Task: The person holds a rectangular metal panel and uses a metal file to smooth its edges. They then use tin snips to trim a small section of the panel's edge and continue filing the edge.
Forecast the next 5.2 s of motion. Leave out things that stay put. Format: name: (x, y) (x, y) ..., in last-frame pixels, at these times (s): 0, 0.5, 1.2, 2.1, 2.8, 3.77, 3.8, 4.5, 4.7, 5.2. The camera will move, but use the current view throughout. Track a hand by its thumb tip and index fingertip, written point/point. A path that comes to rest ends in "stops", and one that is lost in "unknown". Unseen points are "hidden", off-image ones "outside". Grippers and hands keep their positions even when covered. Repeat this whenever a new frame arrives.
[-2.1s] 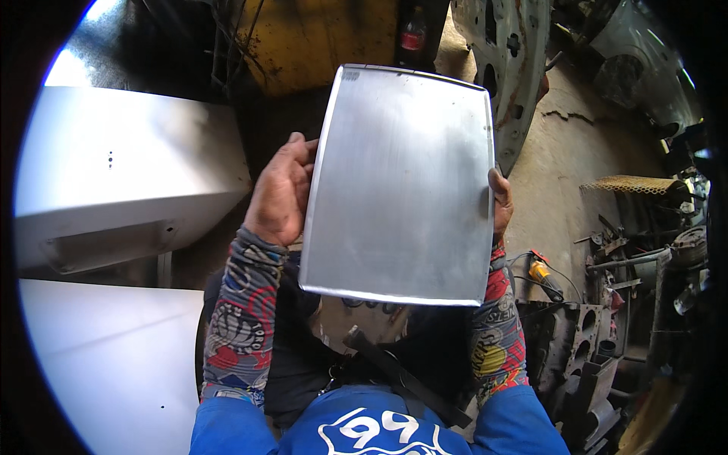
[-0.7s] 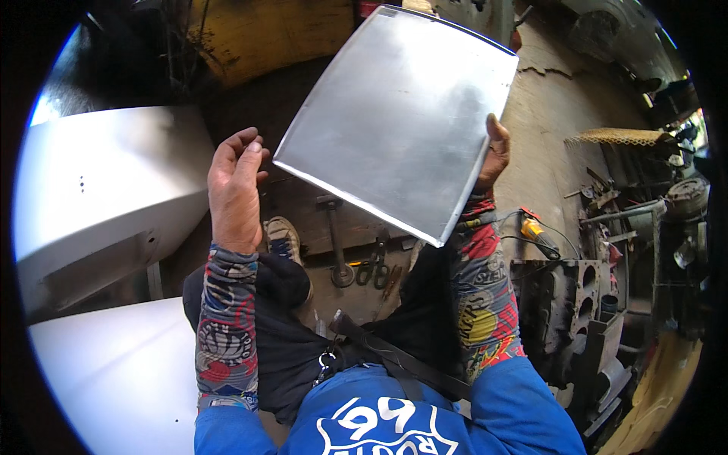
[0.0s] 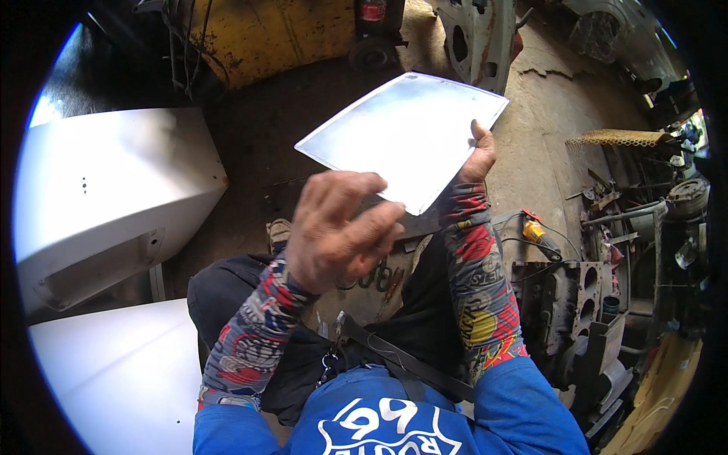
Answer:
rectangular metal panel: (404, 139) (388, 145) (398, 144) (407, 127) (506, 117) (490, 166) (489, 167) (495, 166) (494, 160) (539, 164)
long flat metal file: (407, 362) (407, 362) (407, 362) (407, 362) (407, 362) (407, 362) (407, 362) (407, 362) (424, 371) (394, 372)
left hand: (385, 222)/(390, 204) (390, 213)/(389, 202) (365, 176)/(372, 191) (380, 162)/(390, 185) (387, 226)/(377, 227) (387, 263)/(372, 256) (386, 260)/(373, 251) (431, 286)/(413, 292) (423, 367)/(412, 344) (373, 359)/(374, 350)
right hand: (476, 122)/(455, 108) (453, 126)/(429, 115) (464, 137)/(440, 126) (413, 160)/(397, 160) (525, 163)/(512, 147) (502, 189)/(477, 181) (503, 189)/(478, 180) (495, 190)/(484, 188) (478, 191)/(468, 186) (449, 235)/(430, 232)

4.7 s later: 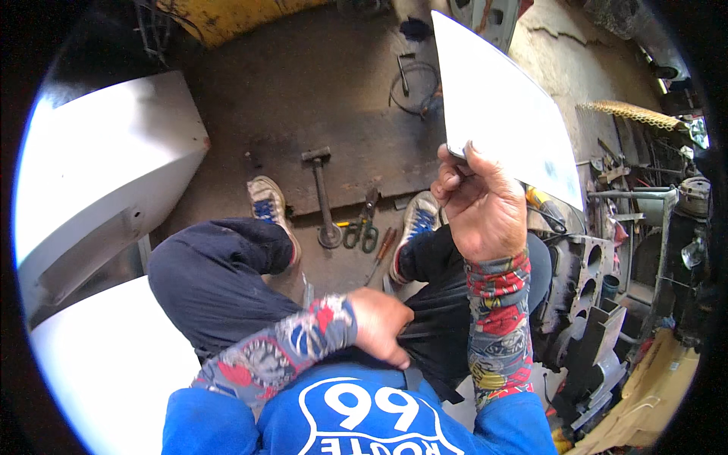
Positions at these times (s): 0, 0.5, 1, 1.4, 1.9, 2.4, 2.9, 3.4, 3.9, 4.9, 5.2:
rectangular metal panel: (503, 111) (573, 126) (413, 91) (315, 112) (327, 179) (338, 195) (352, 188) (339, 200) (346, 202) (350, 196) (345, 200)
long flat metal file: (407, 353) (375, 350) (303, 369) (128, 365) (102, 317) (117, 325) (124, 301) (155, 296) (173, 274) (175, 272) (172, 281)
left hand: (405, 349)/(395, 320) (353, 336)/(354, 325) (282, 413)/(269, 356) (153, 381)/(180, 366) (120, 339)/(163, 321) (157, 333)/(189, 328) (162, 318)/(197, 316) (165, 291)/(202, 303) (195, 268)/(226, 288) (209, 263)/(232, 288) (205, 275)/(230, 295)
right hand: (480, 149)/(467, 142) (436, 211)/(411, 203) (344, 197)/(337, 197) (296, 230)/(300, 228) (300, 279)/(308, 256) (295, 311)/(298, 296) (295, 292)/(300, 292) (307, 280)/(297, 299) (306, 279)/(297, 295) stops

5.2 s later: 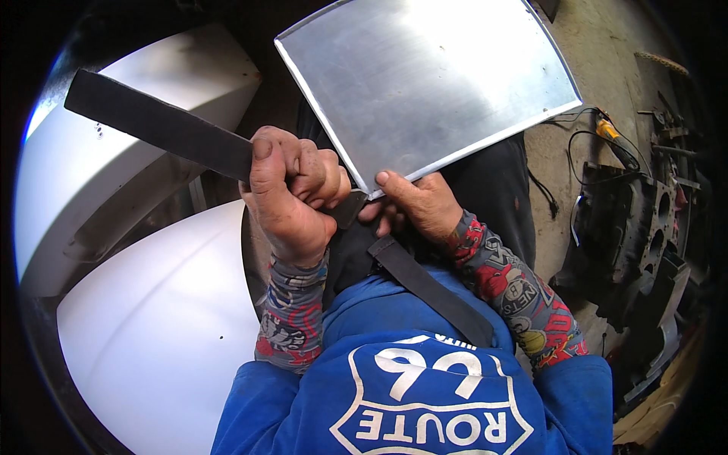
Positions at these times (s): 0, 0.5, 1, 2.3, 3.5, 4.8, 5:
rectangular metal panel: (423, 85) (428, 82) (429, 85) (430, 83) (421, 88) (564, 189) (589, 185)
long flat metal file: (216, 148) (242, 130) (251, 148) (208, 169) (116, 214) (334, 69) (351, 93)
left hand: (259, 137)/(289, 169) (291, 118)/(308, 159) (272, 124)/(296, 167) (247, 148)/(277, 170) (334, 156)/(348, 184) (367, 97)/(366, 104) (367, 119)/(363, 119)
right hand: (380, 172)/(370, 191) (379, 175)/(372, 191) (381, 175)/(372, 191) (387, 167)/(377, 196) (395, 181)/(386, 192) (548, 114)/(527, 99) (595, 103)/(580, 92)

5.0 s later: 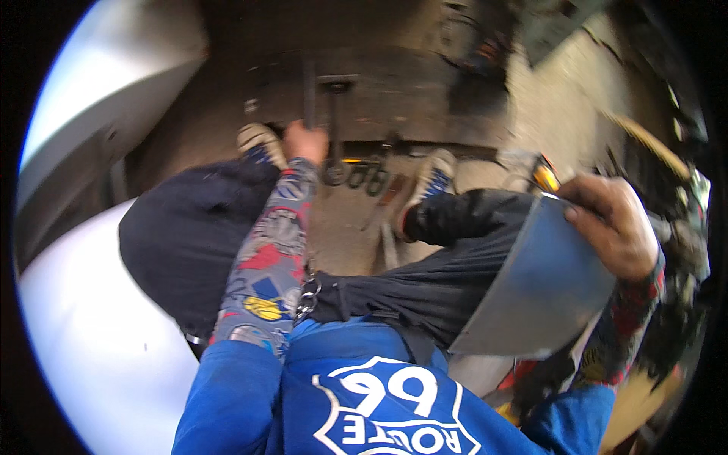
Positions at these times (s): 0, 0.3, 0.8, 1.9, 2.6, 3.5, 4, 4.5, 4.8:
rectangular metal panel: (537, 284) (557, 278) (601, 278) (589, 403) (553, 443) (545, 405) (532, 399) (524, 391) (516, 388)
green-handled tin snips: (375, 166) (375, 166) (365, 156) hidden outside (603, 303) (540, 271) (550, 263) (538, 255)
left hand: (312, 129)/(307, 126) (346, 137)/(338, 129) (361, 180)/(346, 163) (499, 362)/(701, 224) (463, 320)/(677, 215) (432, 224)/(601, 100) (392, 212)/(536, 39) (393, 225)/(549, 76) (375, 209)/(538, 83)
right hand: (569, 218)/(558, 201) (578, 216)/(568, 203) (651, 244)/(644, 229) (674, 370)/(684, 340) unknown

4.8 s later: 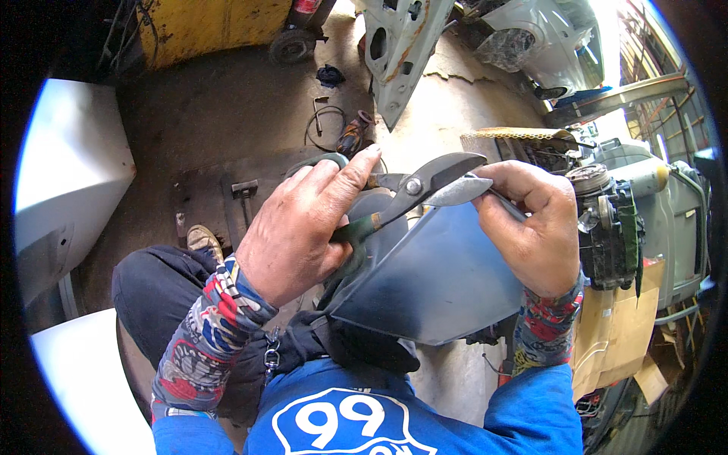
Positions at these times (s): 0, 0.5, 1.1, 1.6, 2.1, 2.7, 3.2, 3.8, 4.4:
rectangular metal panel: (435, 273) (428, 270) (409, 290) (400, 300) (407, 259) (415, 224) (420, 223) (480, 247) (352, 238)
long flat metal file: (227, 216) (227, 216) (227, 216) (227, 216) (227, 216) (227, 216) (226, 221) (238, 150) (97, 322)
green-handled tin snips: (392, 199) (385, 198) (327, 142) (308, 172) (288, 241) (280, 264) (280, 264) (280, 264) hidden
left hand: (329, 228)/(376, 153) (332, 223)/(361, 176) (347, 198)/(343, 163) (303, 192)/(284, 165) (295, 254)/(292, 247) (300, 228)/(299, 225) (230, 257)/(217, 253) (197, 195)/(216, 156) unknown
right hand: (485, 194)/(476, 181) (477, 188)/(473, 178) (451, 211)/(453, 206) (447, 207)/(446, 219) (440, 176)/(428, 168) (421, 168)/(412, 168) (424, 169)/(421, 169) (447, 199)/(431, 193) (251, 280)/(241, 267)

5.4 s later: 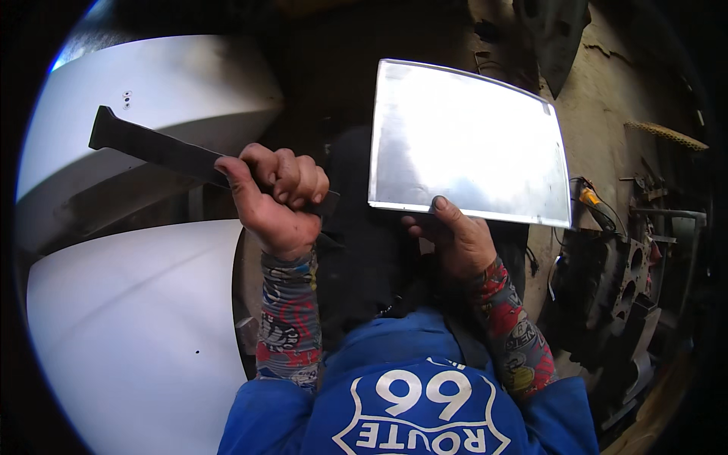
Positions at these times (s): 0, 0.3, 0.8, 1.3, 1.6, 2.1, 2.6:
rectangular metal panel: (466, 146) (429, 111) (433, 105) (440, 97) (444, 101) (453, 109) (442, 106)
long flat metal file: (210, 166) (222, 157) (230, 155) (228, 165) (237, 156) (228, 187) (223, 183)
left hand: (210, 164)/(267, 181) (239, 158)/(292, 179) (251, 157)/(300, 175) (254, 166)/(308, 177) (268, 158)/(314, 173) (351, 178)/(349, 192) (267, 170)/(304, 187)
right hand: (440, 200)/(421, 194) (420, 163)/(414, 153) (403, 167)/(404, 166) (406, 154)/(403, 155) (405, 150)/(402, 150) (408, 148)/(404, 152) (396, 151)/(395, 149)

